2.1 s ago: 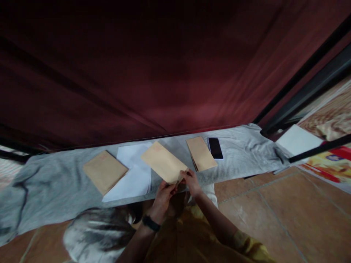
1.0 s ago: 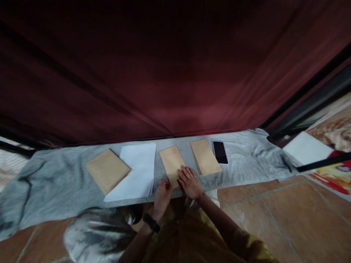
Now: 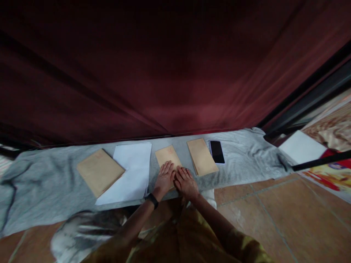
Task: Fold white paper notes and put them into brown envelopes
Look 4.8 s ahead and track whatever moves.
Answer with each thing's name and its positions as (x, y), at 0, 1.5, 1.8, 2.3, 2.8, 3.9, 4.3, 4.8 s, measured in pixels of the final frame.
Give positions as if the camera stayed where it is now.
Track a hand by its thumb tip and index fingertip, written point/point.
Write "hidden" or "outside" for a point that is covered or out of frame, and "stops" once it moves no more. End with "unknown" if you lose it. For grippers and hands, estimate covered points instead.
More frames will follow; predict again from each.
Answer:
left hand: (174, 173)/(174, 165) (174, 201)/(176, 186) (175, 201)/(175, 186) (170, 196)/(172, 187) (174, 182)/(170, 176) unknown
right hand: (175, 182)/(174, 172) (176, 196)/(173, 184) (181, 193)/(178, 182) (184, 191)/(182, 179) (182, 190)/(181, 178) (181, 186)/(177, 183) (176, 194)/(173, 182) (176, 194)/(174, 182)

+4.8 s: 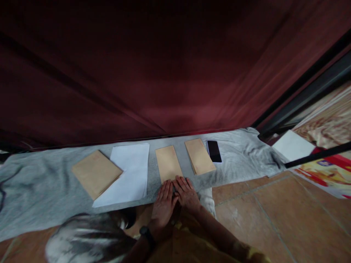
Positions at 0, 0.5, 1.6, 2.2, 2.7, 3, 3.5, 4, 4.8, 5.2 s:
brown envelope: (169, 164) (170, 165) (170, 165) (170, 165) (169, 164) (171, 164) (195, 152) (203, 155) (200, 153) (199, 154)
left hand: (176, 197)/(173, 184) (174, 191)/(172, 179) (173, 196)/(172, 182) (171, 200)/(170, 186) (170, 197)/(169, 185) (164, 188)/(163, 179) (195, 171)/(193, 171) (200, 170)/(197, 167) (196, 173)/(196, 164) (196, 168)/(194, 162)
right hand: (175, 194)/(173, 182) (181, 191)/(179, 179) (182, 192)/(180, 180) (185, 191)/(183, 180) unknown

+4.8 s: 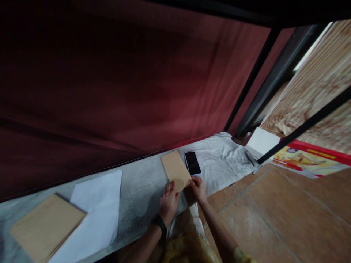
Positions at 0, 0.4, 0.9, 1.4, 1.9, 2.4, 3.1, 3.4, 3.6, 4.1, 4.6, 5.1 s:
brown envelope: (177, 170) (175, 171) (176, 171) (174, 171) (164, 179) stops
white paper sheet: (94, 213) (94, 213) (94, 213) (94, 213) (94, 213) (93, 217) (91, 223) (129, 207) (143, 205) (146, 201) (132, 185) (137, 191)
right hand: (192, 180)/(190, 178) (191, 180)/(189, 176) (191, 181)/(189, 177) (191, 181)/(190, 177) (193, 193)/(194, 186) (155, 212)/(151, 206) (155, 207)/(152, 202) (156, 202)/(153, 202) (158, 207)/(160, 207) (156, 195)/(158, 194) (149, 186)/(149, 179) (151, 198)/(150, 193)

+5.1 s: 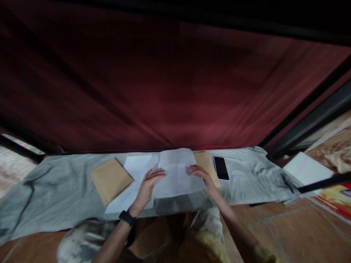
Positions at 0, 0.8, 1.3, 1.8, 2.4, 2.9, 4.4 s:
white paper sheet: (177, 173) (180, 168) (177, 181) (175, 186) (175, 185) (175, 185) (177, 187)
left hand: (159, 184)/(166, 178) (161, 165)/(159, 170) (156, 189)/(165, 183) (169, 193)/(176, 186) (172, 215)/(173, 198) (172, 212)/(185, 201) (152, 211)/(166, 202)
right hand: (192, 182)/(190, 178) (202, 158)/(200, 157) (193, 197)/(189, 188) (197, 206)/(187, 194) (194, 211)/(187, 196) (195, 212)/(187, 201) (199, 204)/(192, 198)

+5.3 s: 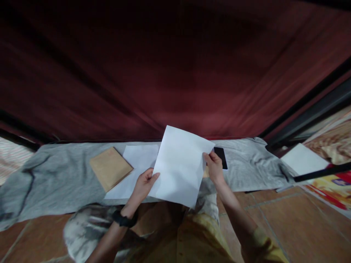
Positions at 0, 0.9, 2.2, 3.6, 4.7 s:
white paper sheet: (180, 167) (173, 175) (176, 170) (174, 168) (174, 167)
left hand: (160, 175)/(157, 179) (161, 181)/(157, 184) (160, 179)/(158, 185) (175, 181)/(176, 172) (175, 170)/(171, 162)
right hand: (204, 155)/(202, 153) (198, 197)/(187, 186) (193, 177)/(192, 179) (191, 169)/(191, 167) (188, 159)/(191, 157)

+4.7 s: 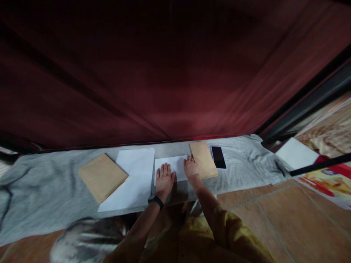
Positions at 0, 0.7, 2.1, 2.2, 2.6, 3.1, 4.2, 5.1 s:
left hand: (173, 173)/(169, 165) (168, 175)/(169, 166) (168, 175)/(165, 166) (168, 176)/(164, 167) (168, 176)/(165, 166) (172, 172)/(169, 163) (177, 187)/(177, 175) (179, 188)/(176, 176)
right hand: (186, 161)/(189, 158) (172, 171)/(172, 163) (175, 172)/(175, 164) (175, 171)/(175, 163) (173, 169)/(173, 161) (178, 170)/(181, 161) (179, 170)/(181, 161) (174, 170)/(173, 162)

